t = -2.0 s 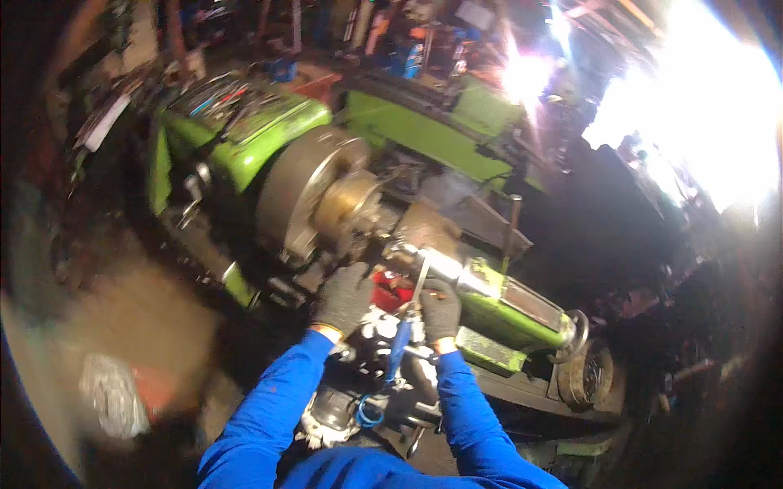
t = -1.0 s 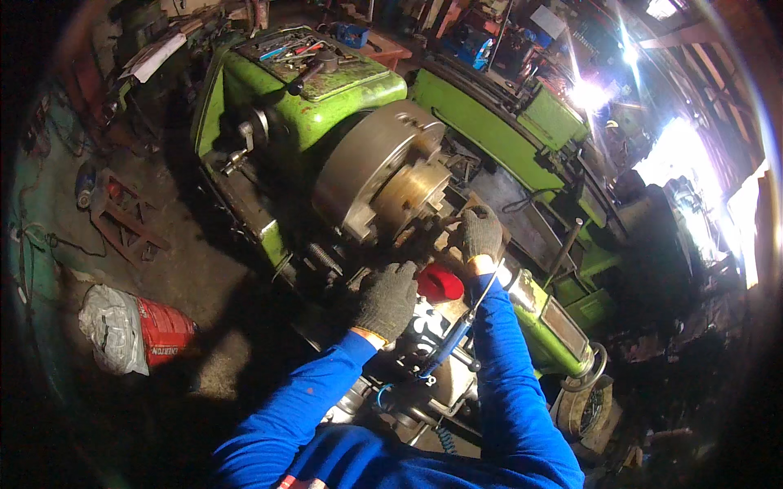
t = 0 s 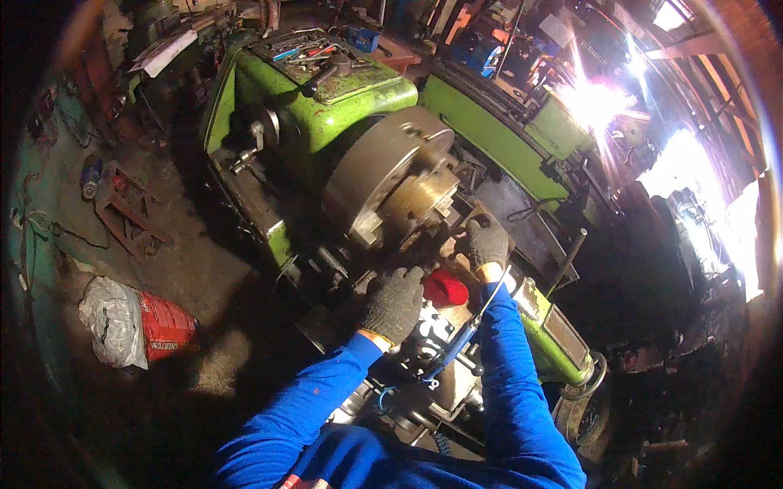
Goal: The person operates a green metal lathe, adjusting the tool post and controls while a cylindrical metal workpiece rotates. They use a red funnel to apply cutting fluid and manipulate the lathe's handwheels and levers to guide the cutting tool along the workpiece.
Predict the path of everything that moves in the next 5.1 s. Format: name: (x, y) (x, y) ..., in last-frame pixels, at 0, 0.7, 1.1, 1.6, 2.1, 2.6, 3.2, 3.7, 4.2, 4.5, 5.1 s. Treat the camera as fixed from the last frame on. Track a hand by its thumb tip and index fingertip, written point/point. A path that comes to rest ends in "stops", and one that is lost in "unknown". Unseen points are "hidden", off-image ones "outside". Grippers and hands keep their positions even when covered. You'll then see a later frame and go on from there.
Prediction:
small red-handled brush: (461, 233) (464, 201) (471, 201) (470, 205) (450, 223) (451, 232) (450, 227) (452, 228) (463, 208) (463, 205) (469, 208)
right hand: (472, 221)/(475, 221) (473, 206)/(474, 208) (470, 206)/(467, 205) (474, 220)/(474, 219) (464, 229)/(465, 226) (464, 246)/(465, 238) (459, 232)/(464, 227) (461, 230)/(466, 225) (470, 223)/(471, 216) (470, 217)/(466, 211) (478, 205)/(475, 207)

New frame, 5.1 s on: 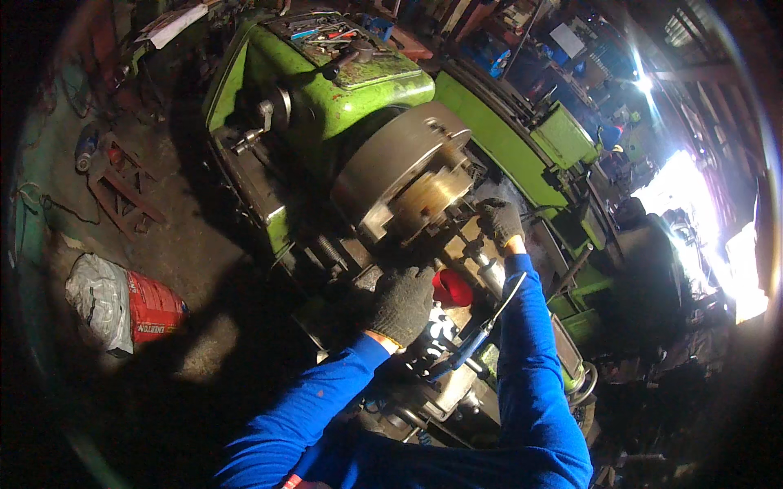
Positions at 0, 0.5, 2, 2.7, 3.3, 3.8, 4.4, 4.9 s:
small red-handled brush: (472, 208) hidden (459, 236) (460, 230) (465, 226) (477, 197) (477, 224) (495, 308)
thin metal lathe lever with black knob: hidden (270, 266) (284, 250) (278, 250) (276, 260) stops
left hand: (429, 289)/(427, 277) (302, 272)/(295, 261) (272, 232)/(285, 244) (288, 261)/(278, 238) (258, 304)/(255, 300) (245, 335)/(242, 334) (268, 315)/(258, 302) (421, 333)/(424, 307)
right hand: (482, 205)/(478, 207) (458, 245)/(458, 237) (468, 253)/(469, 245) (476, 230)/(475, 226) (474, 232)/(471, 226) (481, 217)/(483, 215) (495, 222)/(489, 220) (503, 316)/(503, 306)

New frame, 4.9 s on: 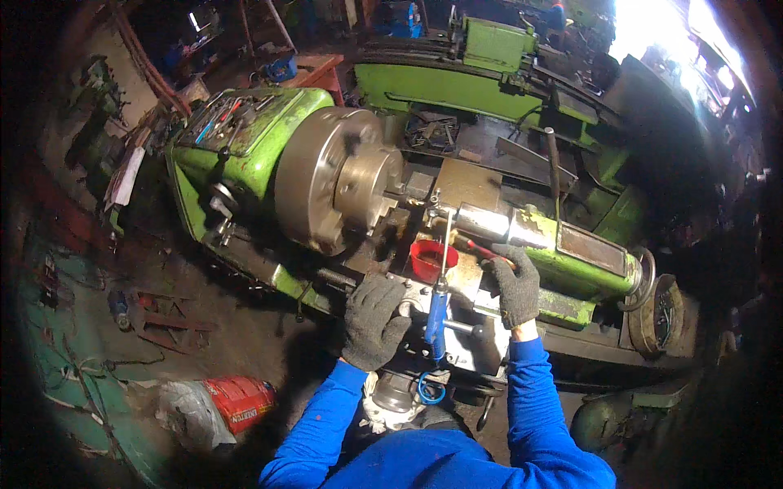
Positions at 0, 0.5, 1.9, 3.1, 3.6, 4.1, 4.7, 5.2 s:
small red-handled brush: (486, 253) (449, 249) (439, 247) (424, 198) (420, 202) (469, 244) hidden hidden
left hand: (406, 316)/(399, 290) (395, 317)/(397, 297) (394, 314)/(396, 295) (404, 323)/(401, 298) (403, 321)/(401, 297) (404, 320)/(401, 296) (396, 354)/(394, 344) (482, 467)/(485, 449)
right hand: (497, 258)/(495, 247) (463, 260)/(462, 251) (450, 256)/(449, 250) (436, 182)/(439, 178) (433, 184)/(436, 181) (494, 238)/(494, 232) (518, 277)/(520, 267) (511, 382)/(512, 372)

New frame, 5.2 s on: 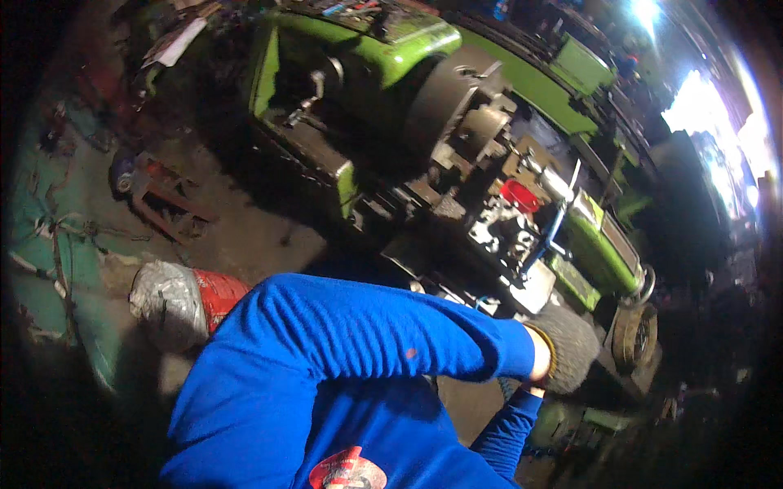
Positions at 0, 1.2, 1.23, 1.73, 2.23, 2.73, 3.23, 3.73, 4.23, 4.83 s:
left hand: (569, 370)/(566, 358) (630, 448)/(632, 441) (631, 447)/(632, 440) (648, 433)/(649, 426) (634, 403)/(634, 397) (421, 295)/(422, 286) (289, 327)/(285, 325) (304, 317)/(300, 313) (320, 320)/(317, 315) (340, 281)/(340, 282)
right hand: (551, 329)/(550, 322) (536, 338)/(534, 329) (535, 338)/(534, 329) (537, 326)/(534, 319) (556, 322)/(554, 314) (561, 320)/(563, 312) (564, 231)/(568, 231) (572, 234)/(575, 232) (457, 369)/(461, 364) (425, 394)/(428, 395)

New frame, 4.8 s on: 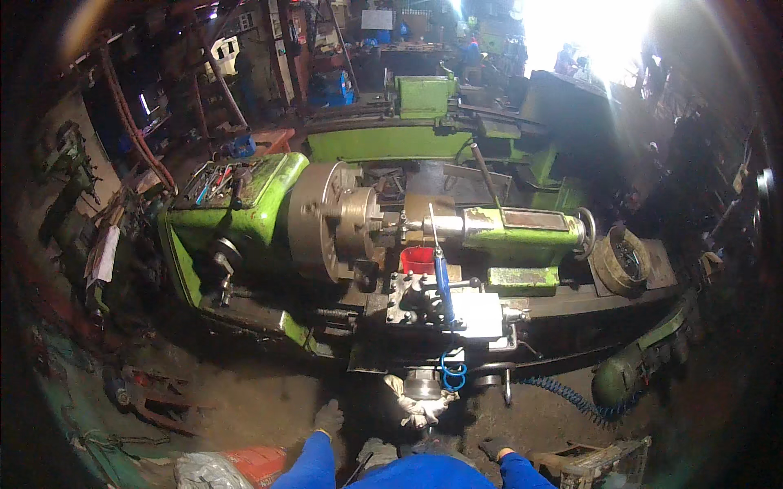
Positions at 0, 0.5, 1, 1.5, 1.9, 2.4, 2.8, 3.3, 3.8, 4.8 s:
thin metal lathe lever with black knob: (284, 381) (294, 372) (305, 361) (316, 356) stops
left hand: (340, 406)/(342, 407) (329, 382)/(330, 377) (322, 352)/(318, 347) (335, 391)/(327, 389) (339, 413)/(343, 413) (323, 421)/(323, 418) (318, 451)/(317, 445) (342, 472)/(343, 466) (335, 476)/(337, 464) (354, 361)/(345, 345)
right hand: (478, 444)/(483, 443) (482, 457)/(487, 454) (468, 460)/(472, 457) (474, 462)/(481, 458) (504, 404)/(508, 401) (483, 254)/(486, 251) (435, 252)/(435, 244) (435, 248)/(432, 248) (432, 253)/(431, 253) (440, 259)/(434, 251)

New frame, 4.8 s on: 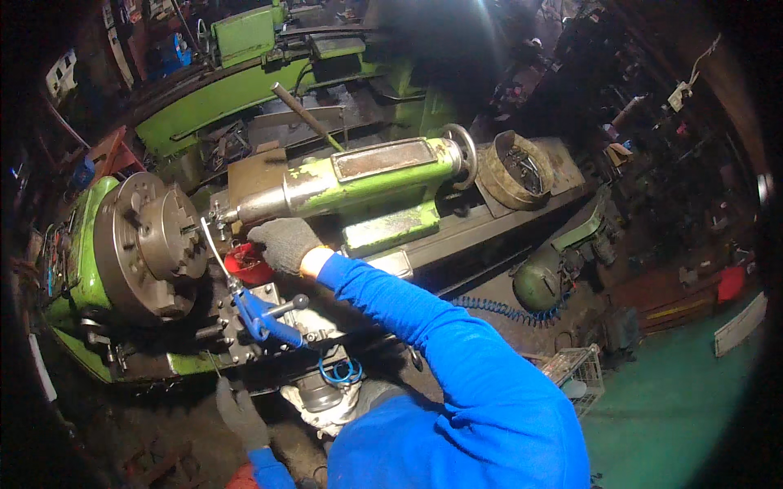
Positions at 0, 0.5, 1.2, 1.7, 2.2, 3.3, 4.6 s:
small red-handled brush: hidden (260, 256) (266, 252) (271, 243) (258, 202) (213, 212) (209, 224)
left hand: (241, 396)/(225, 380) (253, 326)/(239, 306) (261, 332)/(252, 308) (262, 330)/(251, 308) (261, 328)/(250, 308) (262, 328)/(251, 307) (266, 324)/(253, 302)
right hand: (268, 251)/(260, 243) (274, 239)/(264, 224) (283, 242)/(274, 230) (293, 232)/(288, 227) (291, 200)/(280, 188) (218, 211)/(219, 198) (216, 220)/(218, 211)

